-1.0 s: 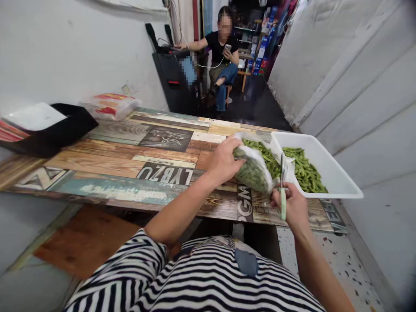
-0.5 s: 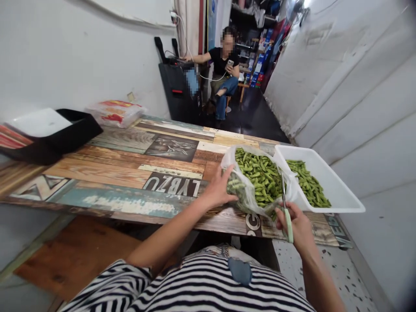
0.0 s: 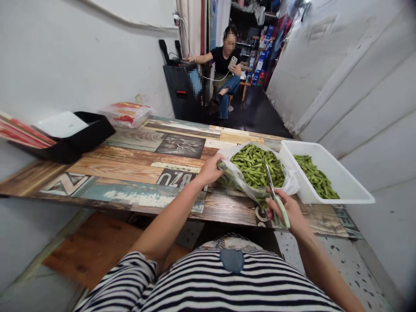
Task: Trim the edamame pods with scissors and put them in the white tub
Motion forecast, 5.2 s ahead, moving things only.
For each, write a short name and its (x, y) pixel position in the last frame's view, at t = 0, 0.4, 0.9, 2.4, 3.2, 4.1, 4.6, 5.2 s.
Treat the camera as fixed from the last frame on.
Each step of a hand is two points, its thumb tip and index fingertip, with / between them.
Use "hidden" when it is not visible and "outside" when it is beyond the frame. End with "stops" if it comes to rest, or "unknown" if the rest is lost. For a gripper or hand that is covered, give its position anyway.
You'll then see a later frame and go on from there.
scissors with pale green handles: (274, 196) (297, 196) (287, 189) (285, 187) (286, 189) stops
left hand: (222, 171)/(225, 161) (242, 165)/(258, 151) (268, 166)/(264, 168) (266, 158)/(259, 159) (267, 165)/(265, 169) (270, 167)/(267, 169) (275, 168)/(267, 166) (265, 147)/(258, 150)
right hand: (265, 198)/(266, 191) (291, 195)/(284, 192) (281, 186)/(275, 190) (284, 181)/(274, 190) (282, 184)/(277, 197) (279, 186)/(273, 194) (285, 184)/(278, 198) (287, 185)/(273, 192)

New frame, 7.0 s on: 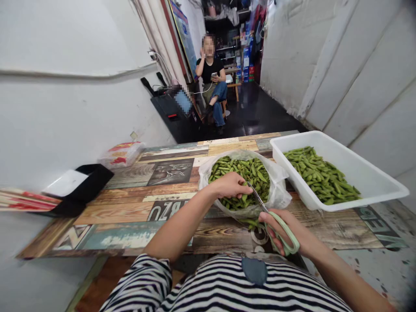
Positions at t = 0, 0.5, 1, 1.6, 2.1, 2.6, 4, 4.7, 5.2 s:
scissors with pale green handles: (268, 214) (270, 209) (271, 212) (275, 210) (274, 209) (272, 210) (280, 222) (274, 212) (271, 210)
left hand: (255, 191)/(243, 195) (258, 182)/(248, 183) (246, 174)/(240, 177) (251, 171)/(250, 171) (253, 166)/(250, 171) (260, 180)/(256, 182) (262, 156)/(264, 157) (257, 179)/(253, 183) (254, 183)/(248, 182)
right hand: (257, 215)/(264, 227) (265, 208)/(265, 227) (262, 209)/(263, 221) (269, 208)/(268, 218) (268, 208)/(268, 219) (267, 207)/(263, 222) (276, 223)/(266, 227) (267, 212)/(268, 224) (265, 208)/(261, 219)

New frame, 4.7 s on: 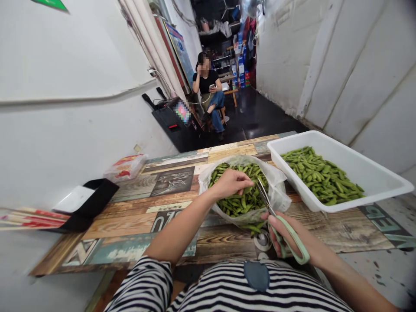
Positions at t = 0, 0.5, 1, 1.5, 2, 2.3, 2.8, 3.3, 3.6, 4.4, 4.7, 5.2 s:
left hand: (254, 183)/(251, 187) (252, 187)/(247, 187) (256, 189)/(247, 192) (235, 170)/(236, 170) (250, 173)/(248, 173) (248, 173)/(249, 174) (256, 193)/(255, 197) (260, 186)/(255, 185) (257, 189)/(254, 191) (247, 171)/(247, 169) (249, 173)/(246, 178) (251, 186)/(246, 194)
right hand: (266, 217)/(268, 229) (264, 212)/(262, 224) (260, 210)/(254, 221) (264, 212)/(258, 221) (264, 213)/(260, 223) (268, 210)/(263, 219) (260, 213)/(267, 227) (267, 210)/(258, 217) (262, 208)/(258, 218) (267, 216)/(259, 222) (270, 213)/(261, 219) (261, 212)/(258, 225)

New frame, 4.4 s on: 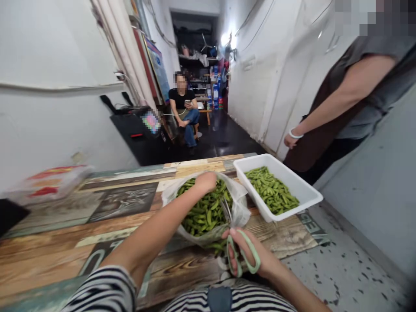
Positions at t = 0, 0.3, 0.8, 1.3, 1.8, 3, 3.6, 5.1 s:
left hand: (216, 187)/(216, 184) (217, 189)/(215, 194) (218, 201)/(214, 209) (220, 206)/(214, 215) (223, 208)/(217, 216) (203, 183)/(203, 186) (222, 187)/(222, 186) (215, 197)/(213, 198)

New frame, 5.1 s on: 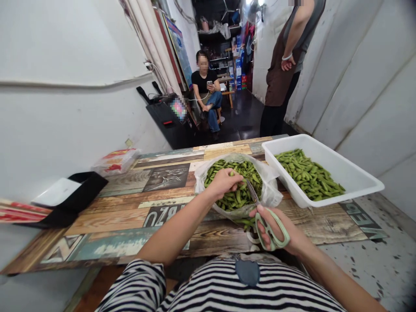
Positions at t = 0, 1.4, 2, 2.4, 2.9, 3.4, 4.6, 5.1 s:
scissors with pale green handles: (260, 207) (264, 214) (261, 210) (259, 207) (260, 213) (270, 209) (255, 204) (257, 208)
green edamame pod: hidden hidden (231, 176) (236, 180) (245, 154) hidden hidden hidden
left hand: (243, 178)/(240, 179) (242, 184)/(240, 188) (246, 183)/(240, 185) (251, 182)/(243, 182) (260, 157)/(256, 154) (228, 165)/(229, 165) (242, 182)/(243, 180) (245, 187)/(243, 187)
right hand: (255, 205)/(250, 215) (262, 214)/(258, 227) (253, 208)/(253, 219) (254, 205)/(247, 215) (257, 209)/(251, 219) (268, 208)/(261, 213) (249, 203)/(255, 223) (248, 208)/(255, 221)

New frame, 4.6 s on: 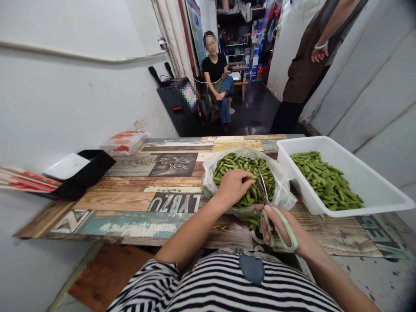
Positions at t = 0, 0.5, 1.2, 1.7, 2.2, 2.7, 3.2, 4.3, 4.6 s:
scissors with pale green handles: (268, 206) (269, 209) (271, 209) (271, 208) (279, 211) (279, 215) (273, 213) (279, 215) (277, 214)
left hand: (254, 181)/(255, 178) (256, 186)/(254, 186) (260, 174)/(247, 180) (261, 178)/(252, 186) (252, 188)/(256, 188) (256, 186)/(250, 185) (263, 192)/(255, 195) (251, 189)/(255, 191) (262, 184)/(260, 182)
right hand: (263, 204)/(266, 225) (259, 208)/(264, 223) (268, 208)/(263, 228) (265, 207)/(263, 227) (277, 208)/(266, 209) (275, 215)/(265, 216) (265, 215)/(261, 218) (274, 215)/(271, 225) (271, 216)/(263, 216)

